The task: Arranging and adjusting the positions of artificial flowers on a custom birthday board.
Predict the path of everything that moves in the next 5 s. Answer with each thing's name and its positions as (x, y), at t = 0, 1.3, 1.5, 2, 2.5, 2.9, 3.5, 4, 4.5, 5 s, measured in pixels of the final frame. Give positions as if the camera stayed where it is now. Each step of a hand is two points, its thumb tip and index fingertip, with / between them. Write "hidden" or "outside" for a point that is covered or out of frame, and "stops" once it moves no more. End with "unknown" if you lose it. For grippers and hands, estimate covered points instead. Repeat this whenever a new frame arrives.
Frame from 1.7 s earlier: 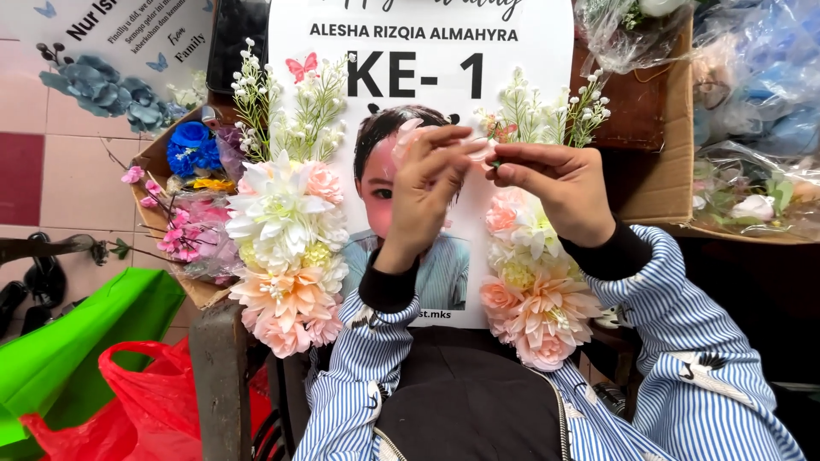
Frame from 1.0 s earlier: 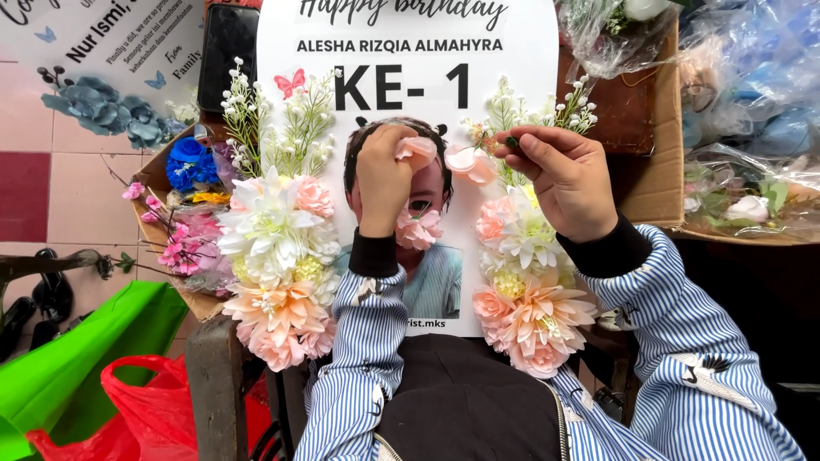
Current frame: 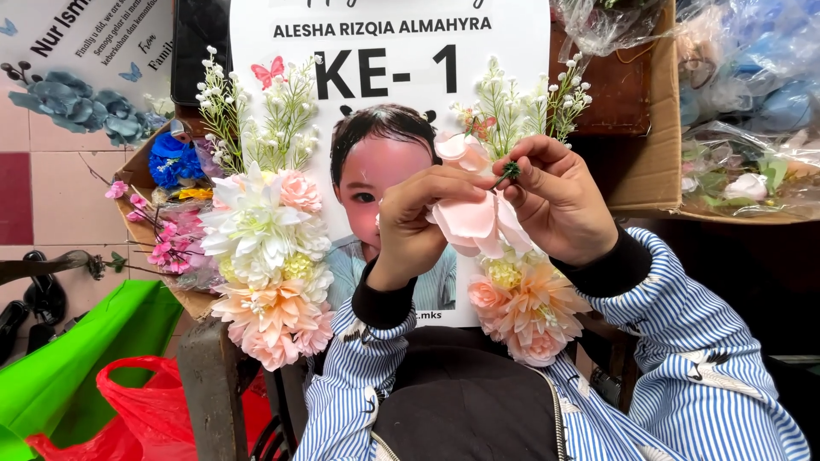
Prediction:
large pale pink rose: (477, 222) (472, 244) (471, 258) (477, 249) (460, 199) (460, 220) (434, 149) (408, 157) (431, 163) (385, 160)
green plastic flower stem: (509, 172) (496, 225) hidden hidden hidden hidden hidden hidden hidden hidden
left hand: (481, 201)/(483, 196) (486, 227)/(486, 221) (485, 239)/(481, 231) (485, 226)/(483, 220) (470, 203)/(469, 184) (480, 216)/(474, 198) (430, 159)/(429, 173) (395, 148)/(379, 151) (431, 171)/(435, 136) (382, 173)/(381, 168)
right hand: (525, 159)/(518, 152) (493, 214)/(499, 222) (488, 224)/(496, 234) (488, 210)/(497, 223) (491, 180)/(491, 182) (489, 188)/(484, 196) (512, 131)/(492, 128) (529, 112)/(523, 116) (623, 204)/(618, 193) (604, 243)/(586, 240)

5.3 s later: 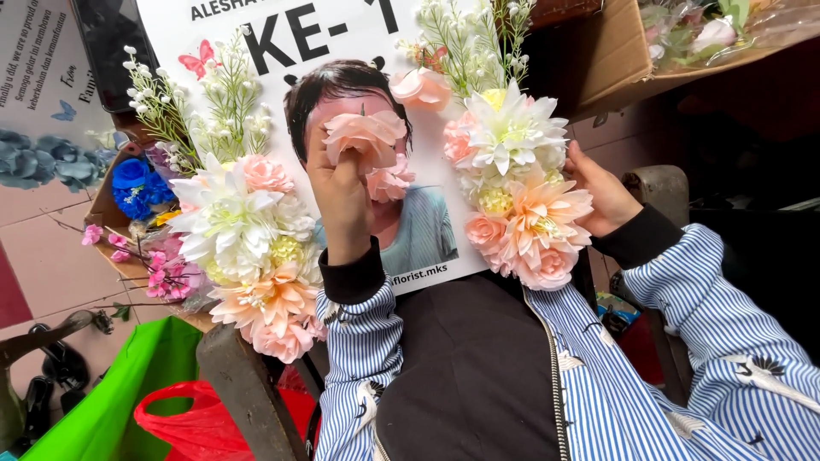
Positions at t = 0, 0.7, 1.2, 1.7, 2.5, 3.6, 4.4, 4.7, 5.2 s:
large pale pink rose: (364, 134) (355, 108) (353, 106) (567, 154) (610, 170) (599, 168) (566, 212) (567, 208) (579, 196)
left hand: (358, 145)/(356, 131) (354, 124)/(359, 114) (352, 117)/(343, 98) (547, 159)/(538, 124) (583, 178)/(603, 147) (568, 269)/(551, 219) (524, 270)/(537, 227) (543, 231)/(546, 206) (440, 173)/(441, 145)
right hand: (578, 143)/(546, 159) (572, 165)/(554, 177) (571, 164)/(554, 168) (597, 199)/(607, 123) (601, 191)/(598, 151) (602, 174)/(589, 161) (564, 218)/(549, 197) (564, 209)/(553, 187) (574, 210)/(567, 185)

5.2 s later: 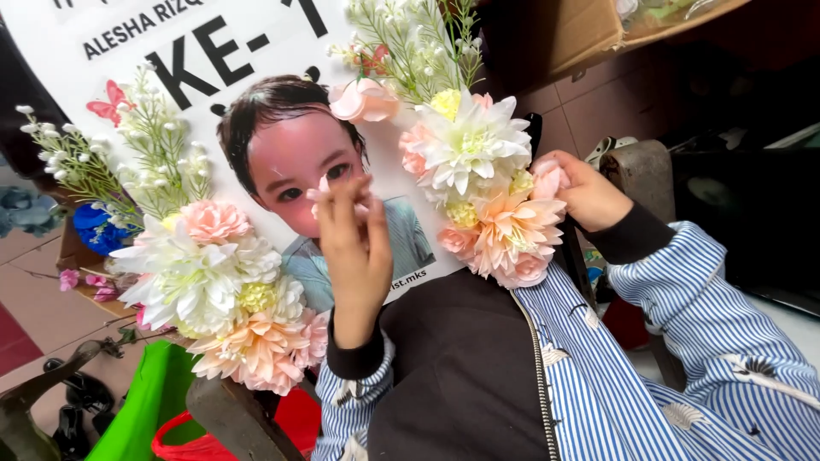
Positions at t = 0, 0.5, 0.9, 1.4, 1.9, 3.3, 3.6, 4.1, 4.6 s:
small light pink flower: (336, 199) (376, 234) (376, 234) (376, 234) (376, 234) (376, 234) (400, 248) (439, 219) (439, 245)
left hand: (382, 201)/(376, 170) (446, 233)/(455, 210) (451, 239)/(468, 212) (451, 239)/(467, 218) (448, 241)/(467, 217) (416, 267)/(410, 245) (372, 284)/(371, 238) (390, 265)/(391, 252) (382, 304)/(371, 259)
right hand: (545, 194)/(534, 170) (528, 194)/(534, 169) (520, 201)/(520, 187) (516, 201)/(517, 182) (514, 208)/(514, 180) (553, 167)/(551, 132) (605, 168)/(615, 142) (478, 237)/(462, 220) (430, 267)/(381, 242)

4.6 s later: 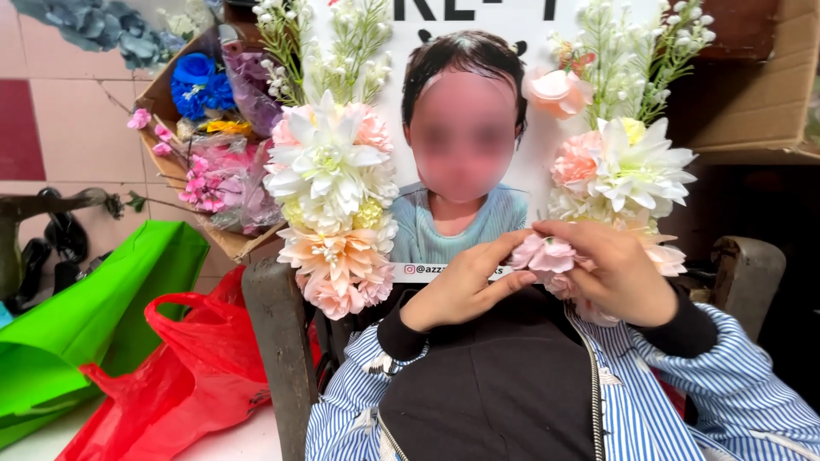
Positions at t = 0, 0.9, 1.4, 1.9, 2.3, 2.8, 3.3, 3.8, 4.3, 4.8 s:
small light pink flower: (545, 255) (794, 136) (747, 147) (738, 156) (746, 134) (744, 129) (738, 117) (803, 134) (748, 206) (675, 243)
small white flower: hidden hidden hidden hidden hidden hidden hidden hidden (658, 226) (521, 163)
left hand: (529, 273)/(535, 231) (566, 258)/(577, 214) (578, 239)/(579, 184) (633, 204)/(651, 161) (633, 203)/(650, 166) (618, 202)/(625, 187) (624, 229)/(652, 204) (635, 212)/(651, 194) (632, 220)/(629, 203) (584, 214)/(599, 201)
right hand: (569, 266)/(544, 221) (808, 136)/outside (790, 125)/(796, 111) (775, 132)/(764, 127) (773, 133)/(780, 112) (764, 130)/(771, 106) (755, 130)/(759, 105) outside/(800, 106) (768, 204)/(754, 173) (682, 228)/(665, 233)

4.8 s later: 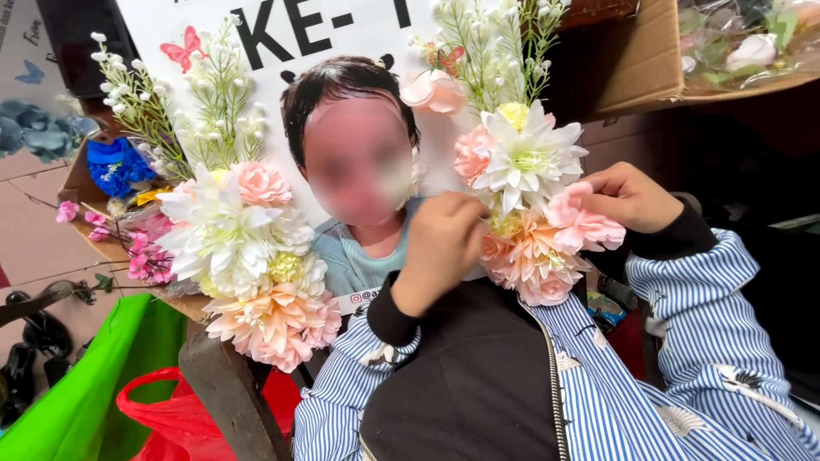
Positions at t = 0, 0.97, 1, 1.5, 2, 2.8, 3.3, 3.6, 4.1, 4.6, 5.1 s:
small light pink flower: (583, 218) (614, 213) (608, 212) (549, 206) (550, 197) (543, 213) (543, 206) stops
small white flower: (401, 179) (401, 179) (401, 179) (401, 179) (401, 179) (401, 179) (401, 179) (401, 179) (401, 179) (375, 209) (390, 206)
left hand: (476, 224)/(484, 209) (538, 221)/(525, 221) (537, 221)/(525, 221) (531, 217)/(523, 213) (536, 204)/(517, 216) (523, 194)/(510, 212) (528, 207)/(525, 189) (533, 209)/(516, 202) (498, 202)/(491, 196) (389, 201)/(386, 191) (389, 208)/(376, 180)
right hand: (584, 203)/(571, 211) (625, 207)/(600, 188) (617, 206)/(596, 188) (573, 188)/(550, 180) (551, 199)/(554, 181) (551, 199)/(576, 133) (585, 152)/(596, 116) (586, 157)/(599, 117) (556, 189)/(603, 107) (533, 207)/(599, 114) (591, 154)/(625, 103)

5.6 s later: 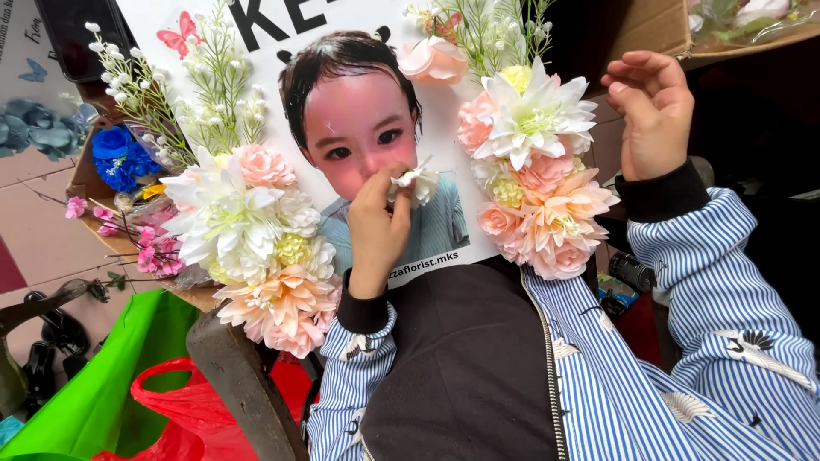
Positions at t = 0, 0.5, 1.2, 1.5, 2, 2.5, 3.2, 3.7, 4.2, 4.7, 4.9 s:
peach rose head: (432, 61) (432, 61) (432, 61) (432, 61) (432, 61) (432, 61) (432, 61) (432, 61) (433, 72) (433, 94) (427, 130)
small white flower: (414, 184) (431, 155) (418, 146) (412, 147) (421, 150) (387, 143) (388, 154) outside stops
left hand: (405, 191)/(406, 167) (435, 188)/(422, 131) (420, 155)/(418, 125) (414, 153)/(407, 124) (423, 155)/(422, 131) (389, 154)/(378, 133) (396, 158)/(403, 145) (399, 150)/(406, 145) (399, 150)/(405, 142) (400, 152)/(395, 133) (402, 156)/(395, 135)
right hand: (618, 93)/(630, 61) (636, 77)/(641, 50) (637, 87)/(635, 67) (637, 91)/(631, 74) (629, 87)/(624, 71) (614, 79)/(616, 60) (424, 143)/(392, 121) (426, 108)/(404, 46) (449, 78)/(422, 48) (440, 93)/(415, 37) (436, 127)/(408, 94)

